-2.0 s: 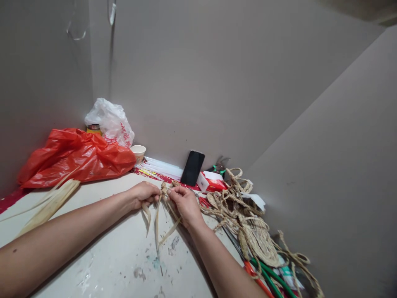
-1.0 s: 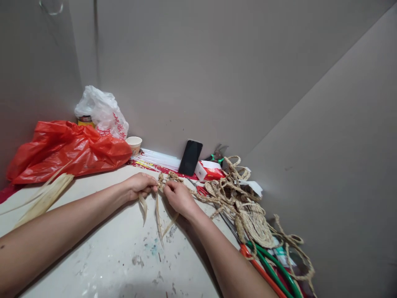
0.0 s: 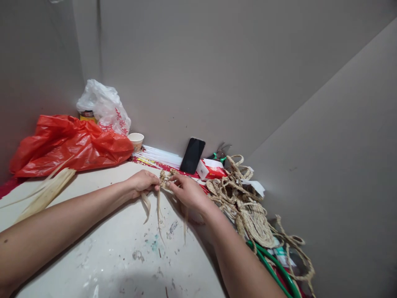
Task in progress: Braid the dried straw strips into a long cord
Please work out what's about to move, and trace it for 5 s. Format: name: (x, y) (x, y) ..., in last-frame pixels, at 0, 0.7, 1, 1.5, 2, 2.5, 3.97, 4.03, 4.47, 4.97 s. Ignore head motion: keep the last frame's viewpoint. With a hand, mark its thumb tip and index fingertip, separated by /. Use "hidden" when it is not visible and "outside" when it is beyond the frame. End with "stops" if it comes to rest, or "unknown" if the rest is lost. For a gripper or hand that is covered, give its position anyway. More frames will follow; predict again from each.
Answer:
left hand: (162, 182)/(159, 188) (161, 182)/(158, 187) (161, 184)/(159, 187) (162, 184)/(161, 188) (165, 185)/(160, 187) (163, 182)/(162, 183) (164, 190)/(167, 187) (164, 192)/(167, 187) (165, 178)/(163, 185) (164, 188)/(162, 193)
right hand: (168, 184)/(169, 186) (164, 184)/(162, 191) (162, 184)/(162, 196) (168, 187)/(168, 196) (162, 187)/(160, 194) (170, 172)/(170, 182) (162, 183)/(168, 188) (161, 183)/(169, 188) (163, 185)/(165, 188) (162, 189)/(165, 195)

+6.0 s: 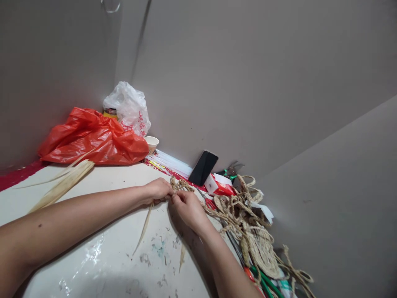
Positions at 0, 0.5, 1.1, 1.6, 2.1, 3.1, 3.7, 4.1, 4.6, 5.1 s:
left hand: (175, 195)/(171, 196) (175, 195)/(172, 199) (179, 197)/(169, 197) (170, 199)/(171, 204) (177, 199)/(174, 203) (176, 195)/(171, 199) (178, 196)/(169, 196) (180, 197)/(170, 195) (177, 199)/(173, 201) (167, 197)/(163, 201)
right hand: (174, 197)/(173, 206) (161, 219)/(165, 227) (171, 189)/(175, 203) (170, 190)/(175, 201) (172, 195)/(179, 200) (176, 199)/(175, 205) (172, 206)/(169, 212) (181, 186)/(182, 198) (172, 192)/(174, 203) (170, 193)/(178, 203)

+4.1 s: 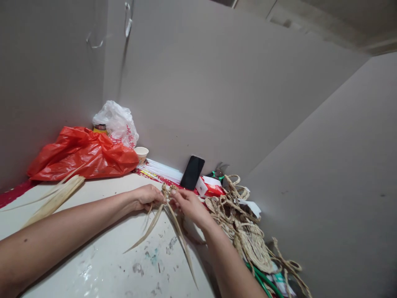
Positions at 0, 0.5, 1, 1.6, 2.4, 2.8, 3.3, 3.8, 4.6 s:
wide dried straw husk: (58, 199) (58, 199) (58, 199) (40, 221) (112, 209) (139, 223) (134, 223) (151, 241) (153, 244)
left hand: (169, 202)/(161, 201) (168, 205)/(164, 207) (158, 204)/(155, 208) (84, 181)/(74, 181) (127, 193)/(123, 189) (158, 199)/(151, 198) (155, 200)/(151, 198) (165, 209)/(160, 210) (163, 208)/(159, 210)
right hand: (170, 191)/(172, 203) (163, 198)/(166, 209) (162, 199)/(169, 209) (160, 202)/(169, 210) (161, 200)/(169, 209) (162, 196)/(163, 206) (167, 192)/(173, 204) (167, 186)/(163, 197) (166, 188)/(163, 197)

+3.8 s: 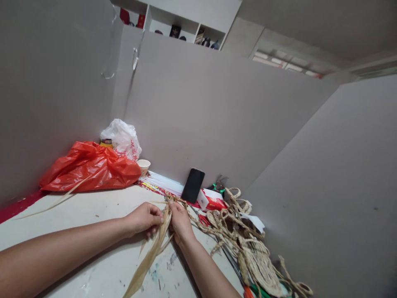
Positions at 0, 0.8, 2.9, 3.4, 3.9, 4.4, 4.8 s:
wide dried straw husk: (153, 252) (155, 256) (155, 260) (86, 210) (99, 212) stops
narrow straw strip: hidden hidden hidden (64, 175) (117, 230) (131, 236) (132, 235)
left hand: (167, 221)/(162, 223) (165, 221)/(161, 222) (173, 231)/(166, 226) (116, 192)/(106, 191) (164, 211)/(160, 218) (162, 204)/(157, 208) (160, 209)/(159, 212)
right hand: (169, 198)/(165, 210) (168, 200)/(165, 210) (168, 201)/(165, 211) (165, 202)/(164, 210) stops

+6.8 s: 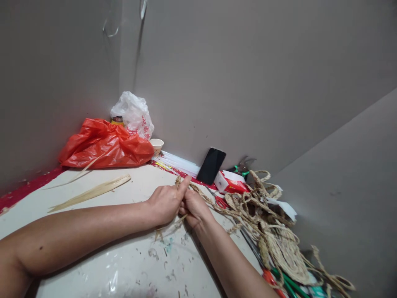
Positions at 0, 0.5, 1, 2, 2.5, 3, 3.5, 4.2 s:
left hand: (180, 204)/(188, 183) (179, 181)/(179, 179) (182, 192)/(180, 198) (183, 196)/(181, 202) (179, 195)/(177, 197) (180, 197)/(176, 198) (181, 195)/(176, 196) (183, 194)/(178, 197)
right hand: (175, 188)/(182, 196) (182, 190)/(182, 189) (180, 193)/(180, 190) (180, 195)/(177, 189) (181, 198)/(180, 201) (180, 202)/(181, 211) (172, 219)/(177, 231) (177, 188)/(183, 201)

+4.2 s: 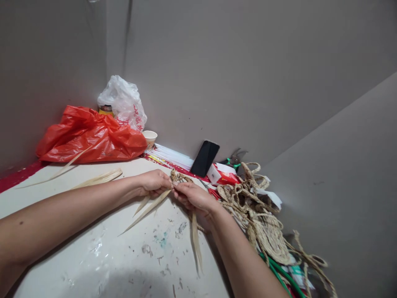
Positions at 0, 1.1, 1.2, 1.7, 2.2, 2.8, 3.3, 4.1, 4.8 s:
left hand: (177, 188)/(172, 191) (178, 228)/(170, 232) (178, 202)/(170, 208) (175, 188)/(171, 194) (174, 192)/(172, 197) (172, 192)/(168, 192) (176, 190)/(169, 190) (177, 192)/(170, 194) (171, 221)/(172, 217)
right hand: (171, 183)/(177, 195) (173, 188)/(175, 192) (175, 187)/(177, 191) (173, 189)/(175, 195) (170, 196)/(175, 202) (170, 198)/(170, 211) (160, 231)/(167, 243) (172, 187)/(179, 198) (170, 190)/(179, 197)

